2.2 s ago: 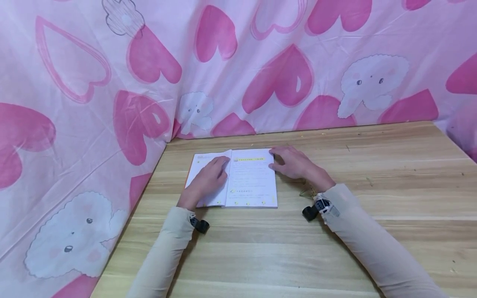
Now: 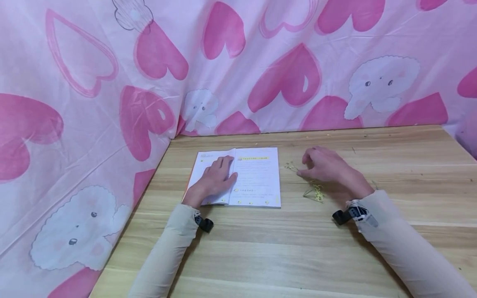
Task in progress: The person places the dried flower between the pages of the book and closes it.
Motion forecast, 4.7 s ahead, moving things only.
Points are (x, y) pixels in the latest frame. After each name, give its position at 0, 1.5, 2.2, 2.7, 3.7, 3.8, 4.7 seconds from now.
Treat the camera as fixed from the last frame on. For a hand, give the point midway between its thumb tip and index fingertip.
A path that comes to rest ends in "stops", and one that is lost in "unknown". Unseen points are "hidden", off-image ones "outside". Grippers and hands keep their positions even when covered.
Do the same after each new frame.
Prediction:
small dried flower sprig: (291, 168) (272, 160) (258, 164) (254, 167) (256, 166) (256, 166) hidden
left hand: (235, 165) (235, 165) (235, 165) (235, 165) (268, 183) (274, 189) (268, 178)
right hand: (302, 170) (283, 163) (264, 169) (259, 175) (275, 164) (275, 164) (276, 158)

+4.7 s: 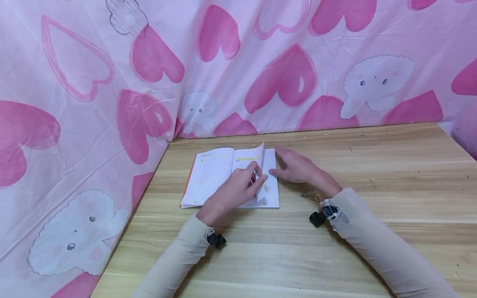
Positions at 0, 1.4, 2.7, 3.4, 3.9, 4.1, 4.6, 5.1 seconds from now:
bushy yellow dried flower sprig: (312, 195) (312, 195) (312, 195) (312, 195) (312, 195) (308, 190) (300, 178) (293, 168)
left hand: (265, 179) (229, 158) (219, 164) (233, 165) stops
right hand: (273, 158) (273, 162) (272, 164) (273, 167) (297, 188) (306, 195) (297, 184) (293, 174)

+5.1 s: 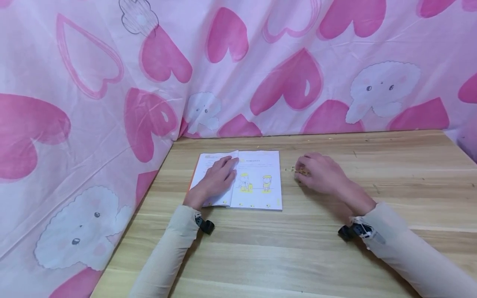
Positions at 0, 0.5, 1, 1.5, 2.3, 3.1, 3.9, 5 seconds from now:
bushy yellow dried flower sprig: (297, 171) (297, 171) (297, 173) (298, 172) (292, 173) (290, 162) (257, 165) (258, 171)
right hand: (297, 176) (305, 178) (311, 179) (313, 181) (306, 180) (298, 173) (266, 176) (277, 167)

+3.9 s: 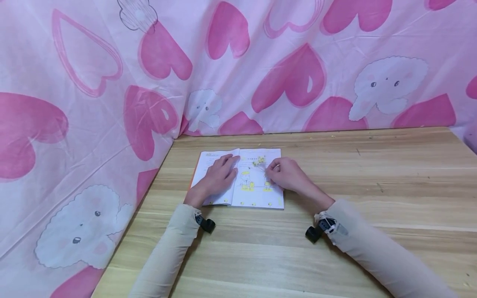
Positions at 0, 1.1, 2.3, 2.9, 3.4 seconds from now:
book with orange cover: (236, 178) (236, 178) (240, 175) (249, 174) (258, 177)
left hand: (239, 163) (229, 162) (221, 150) (242, 150) (273, 166)
right hand: (268, 174) (279, 165) stops

